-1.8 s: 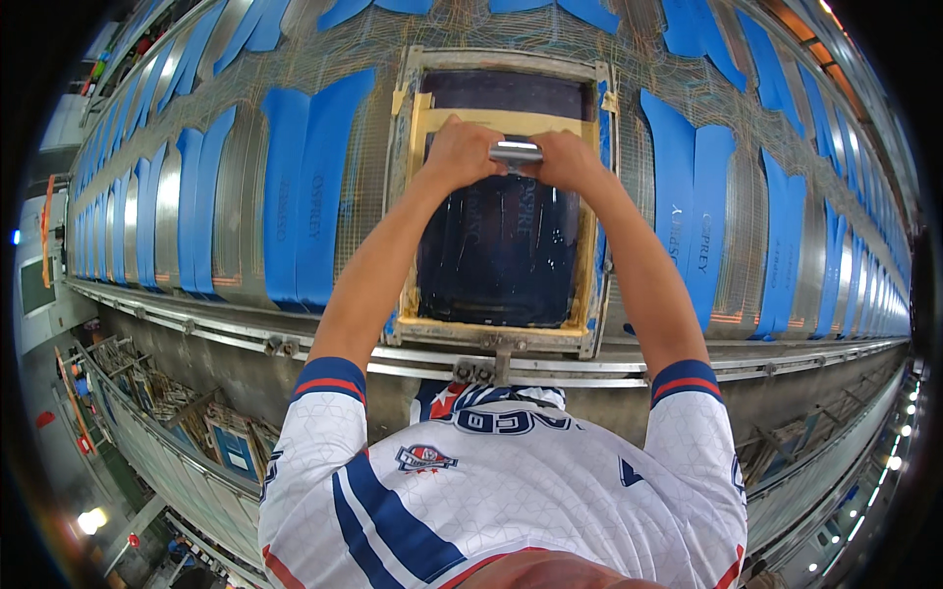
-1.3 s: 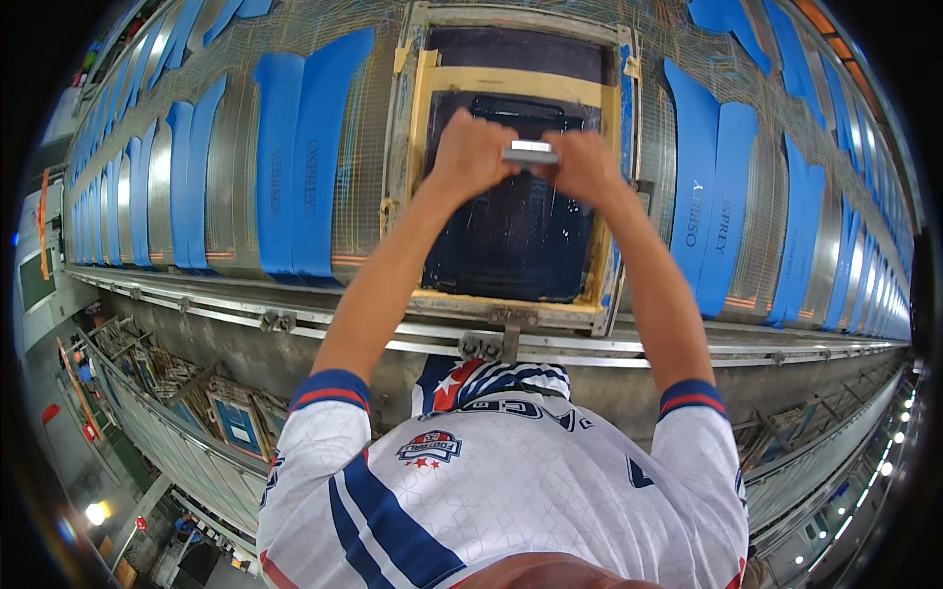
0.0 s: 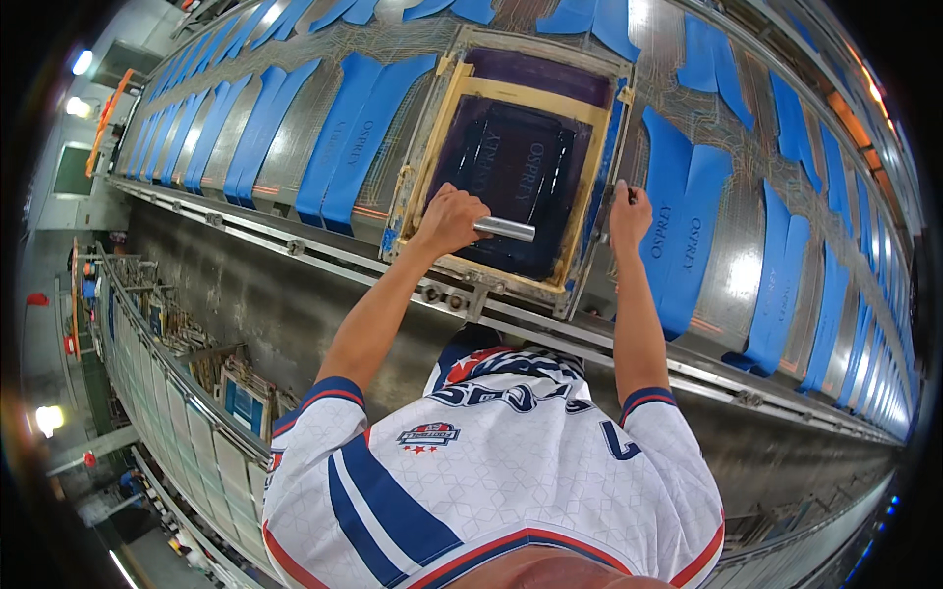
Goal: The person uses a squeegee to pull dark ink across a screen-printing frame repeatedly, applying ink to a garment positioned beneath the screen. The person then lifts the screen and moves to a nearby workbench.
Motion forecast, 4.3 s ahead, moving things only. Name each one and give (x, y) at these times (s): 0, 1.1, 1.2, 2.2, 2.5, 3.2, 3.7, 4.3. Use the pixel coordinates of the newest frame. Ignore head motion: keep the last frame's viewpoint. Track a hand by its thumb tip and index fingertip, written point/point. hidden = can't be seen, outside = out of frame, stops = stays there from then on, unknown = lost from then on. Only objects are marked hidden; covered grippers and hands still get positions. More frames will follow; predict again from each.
squeegee with silver metal handle: (491, 225) (528, 127) (525, 136) (529, 123) (490, 229) (531, 125) (501, 231) (468, 218)
left hand: (488, 230)/(482, 222) (518, 138)/(511, 127) (516, 147)/(508, 136) (520, 134)/(512, 124) (477, 219)/(475, 217) (521, 136)/(516, 125) (488, 236)/(486, 226) (450, 220)/(454, 214)
right hand: (622, 181)/(622, 197) (537, 141)/(546, 135) (535, 153)/(544, 147) (539, 138)/(547, 135) (512, 236)/(514, 226) (542, 139)/(548, 133) (519, 237)/(530, 217) (621, 161)/(625, 171)

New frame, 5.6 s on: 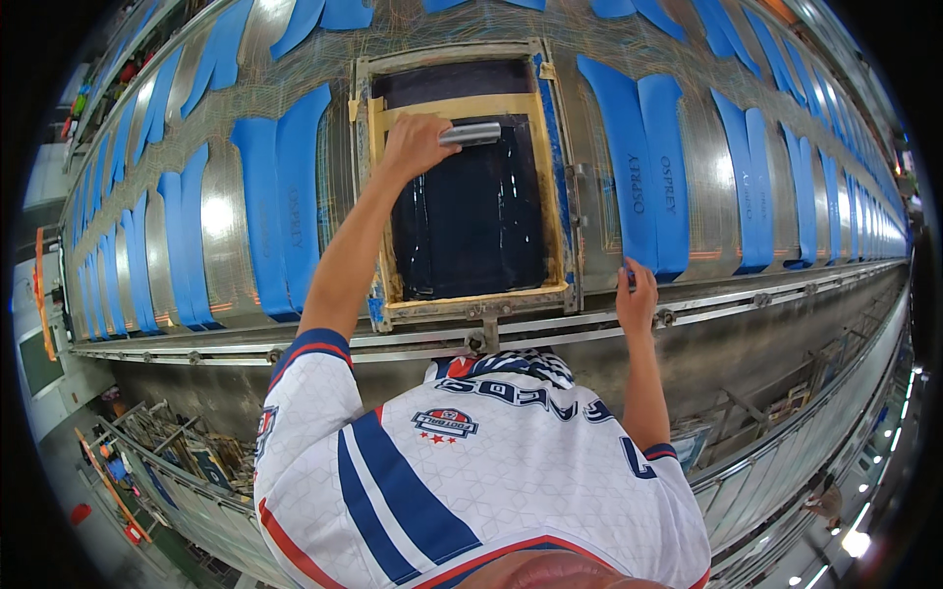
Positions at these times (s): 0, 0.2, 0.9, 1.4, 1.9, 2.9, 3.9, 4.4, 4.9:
squeegee with silver metal handle: (460, 135) (463, 211) (475, 234) (388, 239) (405, 182) (459, 134) (464, 130) (476, 245) (474, 192)
left hand: (456, 152)/(440, 141) (456, 221)/(452, 209) (461, 235)/(478, 238) (397, 254)/(382, 254) (413, 197)/(397, 196) (450, 147)/(446, 139) (455, 145)/(444, 135) (457, 242)/(458, 237) (460, 204)/(453, 193)
right hand: (620, 267)/(626, 254) (606, 277)/(612, 264) (609, 271)/(610, 263) (603, 272)/(602, 265) (606, 273)/(605, 267) (479, 145)/(485, 137) (488, 142)/(491, 133) (503, 240)/(500, 231) (497, 199)/(500, 190)

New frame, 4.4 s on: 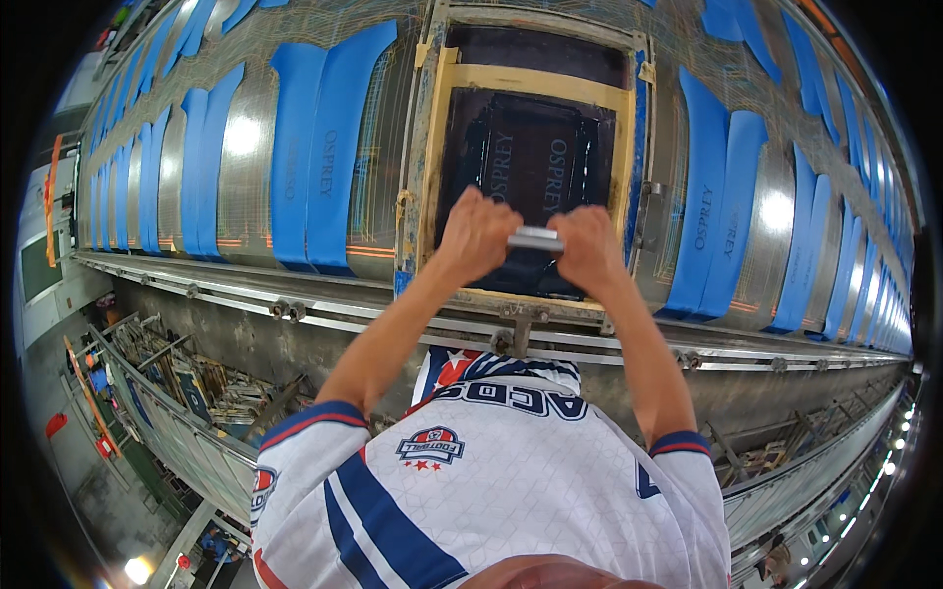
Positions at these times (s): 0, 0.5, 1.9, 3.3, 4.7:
squeegee with silver metal handle: (529, 239) (542, 180) (532, 232) (331, 109) (348, 94)
screen-printing frame with dark mesh: (526, 155) (526, 155) (541, 154) (339, 152) (339, 152)
left hand: (510, 230)/(513, 225) (523, 189)/(519, 175) (514, 240)/(512, 228) (329, 125)/(317, 115) (340, 113)/(334, 101)
right hand: (558, 240)/(558, 229) (565, 195)/(570, 186) (668, 150)/(673, 155) (357, 108)/(378, 89) (365, 107)/(370, 97)

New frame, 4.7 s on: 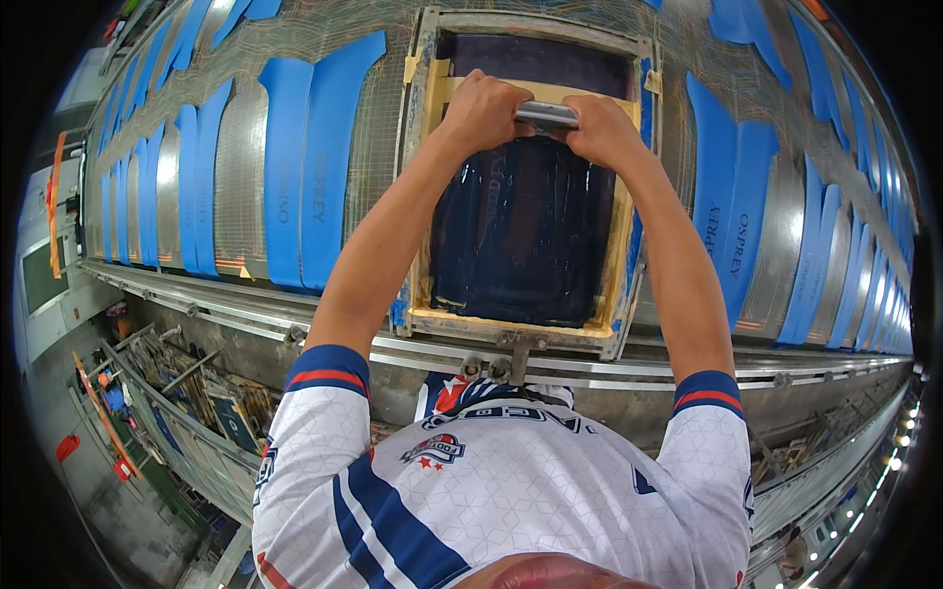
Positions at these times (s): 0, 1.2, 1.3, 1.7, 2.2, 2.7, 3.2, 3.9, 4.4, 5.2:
squeegee with silver metal handle: (541, 113) (540, 120) (540, 140) (528, 265) (516, 270) (310, 244) (313, 246) (322, 138) (318, 195) (317, 247)
screen-printing frame with dark mesh: (528, 181) (528, 181) (528, 181) (528, 181) (538, 166) (340, 155) (340, 166) (308, 173) stops
left hand: (528, 133)/(521, 116) (531, 139)/(523, 121) (528, 160)/(520, 142) (511, 270)/(517, 251) (496, 276)/(496, 266) (311, 255)/(302, 245) (310, 253)/(298, 242) (317, 156)/(308, 144) (310, 207)/(301, 195) (307, 247)/(299, 236)
right hand: (564, 135)/(565, 123) (562, 140)/(566, 131) (561, 161)/(566, 153) (567, 255)/(580, 226) (680, 172)/(680, 181) (458, 135)/(465, 149) (457, 148)/(469, 160) (340, 151)/(347, 139) (338, 204)/(341, 194) (338, 248)/(338, 237)

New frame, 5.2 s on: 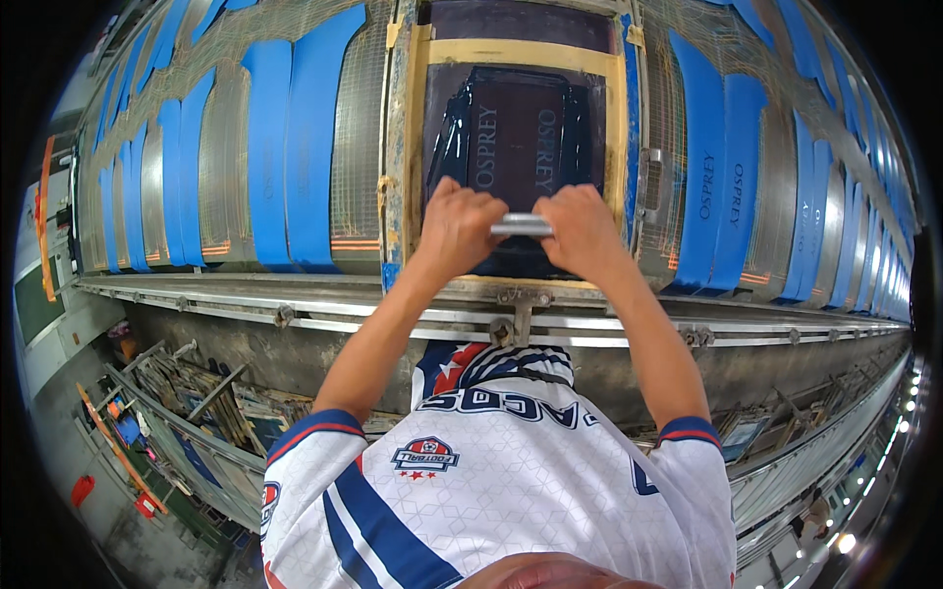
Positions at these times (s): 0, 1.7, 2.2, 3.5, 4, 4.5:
squeegee with silver metal handle: (517, 225) (525, 243) (359, 212) (311, 94) (311, 224) (316, 79)
screen-printing frame with dark mesh: (513, 137) (524, 145) (373, 129) (310, 144) stops
left hand: (501, 225)/(499, 211) (499, 246)/(509, 232) (360, 226)/(350, 211) (303, 112)/(297, 97) (303, 228)/(294, 218) (308, 99)/(303, 83)
right hand: (544, 228)/(546, 215) (660, 146)/(667, 151) (517, 102)/(524, 111) (326, 104)/(334, 88) (331, 225)/(328, 216) (330, 90)/(335, 77)

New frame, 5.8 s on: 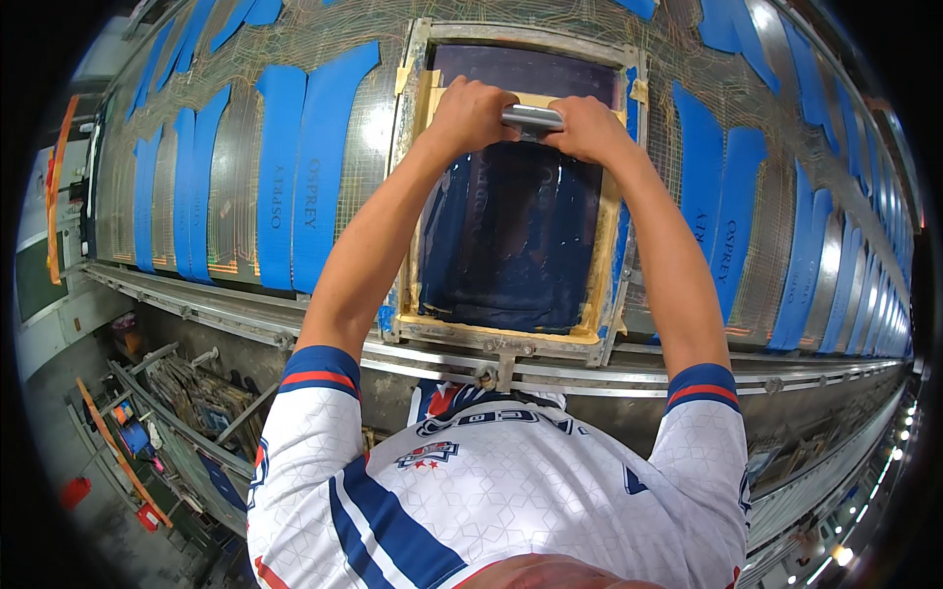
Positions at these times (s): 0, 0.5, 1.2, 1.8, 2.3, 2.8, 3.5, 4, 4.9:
squeegee with silver metal handle: (526, 116) (517, 260) (512, 276) (302, 257) (315, 227) (318, 118) (313, 230) (328, 107) (325, 128)
screen-printing frame with dark mesh: (516, 188) (516, 188) (526, 176) (330, 169) (347, 173) (321, 179) stops
left hand: (513, 136)/(509, 118) (501, 260)/(499, 246) (491, 287)/(486, 272) (301, 268)/(292, 258) (307, 239)/(299, 222) (314, 134)/(309, 117) (305, 235)/(299, 220) (321, 128)/(319, 106) (316, 149)/(313, 132)
right hand: (549, 141)/(556, 128) (540, 266)/(545, 252) (661, 177)/(659, 191) (440, 144)/(452, 153) (451, 160)/(462, 168) (329, 130)/(343, 114) (329, 233)/(330, 225) (340, 123)/(350, 109) (342, 146)/(347, 132)

